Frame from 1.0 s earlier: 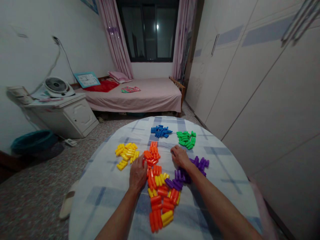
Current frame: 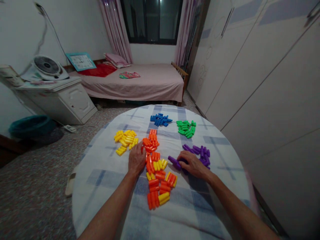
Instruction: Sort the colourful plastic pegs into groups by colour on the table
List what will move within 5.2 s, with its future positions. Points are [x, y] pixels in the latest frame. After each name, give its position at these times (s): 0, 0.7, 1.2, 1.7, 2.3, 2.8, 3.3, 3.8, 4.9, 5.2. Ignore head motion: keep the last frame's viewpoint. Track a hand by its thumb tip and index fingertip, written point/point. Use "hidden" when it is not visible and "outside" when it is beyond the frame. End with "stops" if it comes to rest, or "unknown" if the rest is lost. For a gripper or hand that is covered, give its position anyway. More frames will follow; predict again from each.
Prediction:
bunch of purple pegs: [195, 157] [204, 158] [202, 160] [202, 159] [202, 159] [202, 159] [202, 159] [202, 159] [199, 165] [191, 172]
bunch of orange pegs: [154, 167] [154, 167] [154, 167] [154, 167] [152, 152] [152, 154] [155, 146] [158, 144] [159, 146] [159, 146]
yellow peg: [164, 198] [164, 198] [164, 198] [164, 198] [164, 198] [164, 198] [169, 162] stops
row of yellow pegs: [160, 165] [160, 165] [160, 165] [160, 165] [158, 151] [160, 153] [165, 146] [165, 144] stops
left hand: [144, 149]/[144, 142] [143, 149]/[143, 142] [143, 149]/[144, 142] [144, 149]/[144, 142] [143, 148]/[144, 143] [140, 176]/[135, 161] [164, 164]/[155, 145] [152, 152]/[149, 145] [201, 192]/[196, 158] [193, 191]/[192, 161]
right hand: [181, 162]/[178, 162] [183, 160]/[179, 157] [188, 154]/[185, 151] [163, 221]/[156, 181] [159, 160]/[161, 146] [174, 149]/[172, 144] [171, 152]/[171, 144] [163, 161]/[169, 145] [197, 149]/[193, 145] [193, 157]/[191, 152]

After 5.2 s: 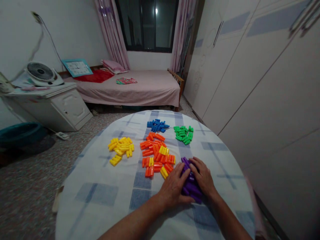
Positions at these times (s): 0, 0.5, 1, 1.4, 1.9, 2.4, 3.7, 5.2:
bunch of purple pegs: [190, 183] [188, 181] [184, 182] [182, 186] [174, 190] [163, 192] [166, 188] [166, 188]
bunch of orange pegs: [157, 154] [156, 150] [157, 146] [158, 149] stops
bunch of yellow pegs: [121, 149] [121, 149] [121, 149] [121, 149] [121, 149] [121, 149] [122, 148] [135, 136]
yellow peg: [164, 173] [166, 171] [169, 160] stops
left hand: [193, 204]/[190, 170] [166, 177]/[166, 160] [170, 164]/[170, 154] [190, 213]/[188, 185] [179, 225]/[177, 183] [166, 223]/[165, 188] [112, 144]/[112, 140] [153, 154]/[156, 154]
right hand: [192, 165]/[190, 160] [190, 165]/[188, 158] [189, 166]/[186, 160] [182, 170]/[179, 162] [175, 172]/[175, 163] [170, 180]/[168, 173] [185, 158]/[185, 150] [187, 146]/[185, 144]

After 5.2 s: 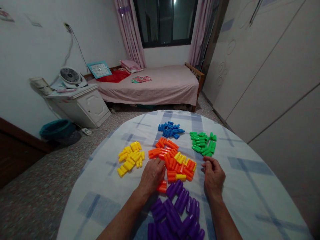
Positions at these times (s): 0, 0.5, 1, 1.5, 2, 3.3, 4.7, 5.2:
yellow peg: [181, 177] [181, 177] [182, 176] [158, 154] [140, 149] hidden hidden hidden
small yellow peg: [194, 167] [194, 167] [194, 167] [194, 167] [194, 167] hidden [191, 162] [158, 146]
left hand: [162, 168]/[165, 167] [136, 151]/[138, 146] [181, 180]/[184, 176] [159, 156]/[160, 151] [144, 150]/[144, 144] [183, 159]/[186, 156] [191, 167]/[191, 160] [157, 150]/[158, 146]
right hand: [208, 162]/[204, 158] [207, 162]/[203, 158] [206, 162]/[202, 159] [205, 162]/[201, 158] [205, 161]/[201, 158] [203, 162]/[199, 158] stops

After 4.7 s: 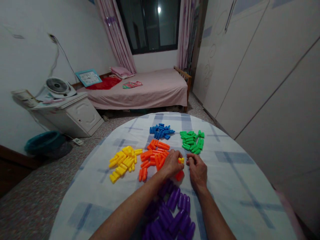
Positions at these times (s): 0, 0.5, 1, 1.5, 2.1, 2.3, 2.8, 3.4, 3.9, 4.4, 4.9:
small yellow peg: [182, 161] [149, 148] [137, 149] stops
yellow triple peg: hidden hidden hidden hidden hidden [133, 189] [133, 189] [133, 189] [127, 176] [127, 179] [127, 179]
left hand: [182, 165]/[182, 158] [146, 152]/[147, 148] [145, 194]/[149, 175] [150, 174]/[150, 161] [155, 181]/[155, 166] [157, 176]/[156, 167] [189, 178]/[190, 173] [150, 160]/[151, 153] [132, 178]/[132, 167] [139, 151]/[142, 150] [140, 152]/[143, 151]

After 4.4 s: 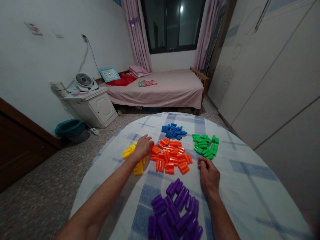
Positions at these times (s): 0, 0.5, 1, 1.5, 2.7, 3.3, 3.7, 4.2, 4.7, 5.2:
bunch of purple pegs: [174, 213] [174, 213] [174, 213] [173, 209] [172, 198] stops
bunch of green pegs: [206, 145] [206, 145] [206, 145] [206, 145] [203, 146] [206, 154] [210, 154] stops
bunch of blue pegs: [174, 131] [174, 131] [174, 131] [174, 131] [174, 131] [174, 131] [174, 131] [170, 132] [167, 130] [171, 132]
left hand: [151, 147]/[154, 146] [151, 148]/[154, 147] outside/[158, 192] outside/[169, 201] [124, 149]/[127, 146] stops
right hand: [202, 162]/[199, 159] [203, 163]/[199, 159] [201, 161]/[200, 153] [179, 207]/[181, 191] [209, 138]/[207, 139] [193, 143]/[192, 139] [184, 142]/[185, 130] [173, 137]/[176, 126] [168, 132]/[172, 123] [213, 207]/[216, 190]

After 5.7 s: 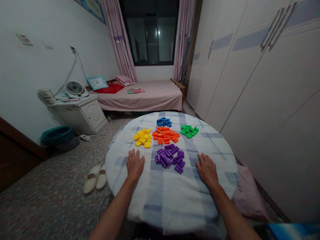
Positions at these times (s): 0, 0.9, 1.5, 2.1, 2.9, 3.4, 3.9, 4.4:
left hand: [142, 155]/[138, 150] [163, 152]/[161, 148] [163, 151]/[163, 147] [171, 146]/[171, 146] [167, 135]/[165, 132] [165, 137]/[166, 134] [168, 135]/[165, 132] [173, 139]/[173, 136]
right hand: [197, 161]/[198, 155] [199, 166]/[200, 159] [177, 167]/[180, 164] [184, 161]/[185, 155] [182, 140]/[182, 138] [182, 141]/[181, 139] [177, 140]/[177, 138] [175, 141]/[174, 141]

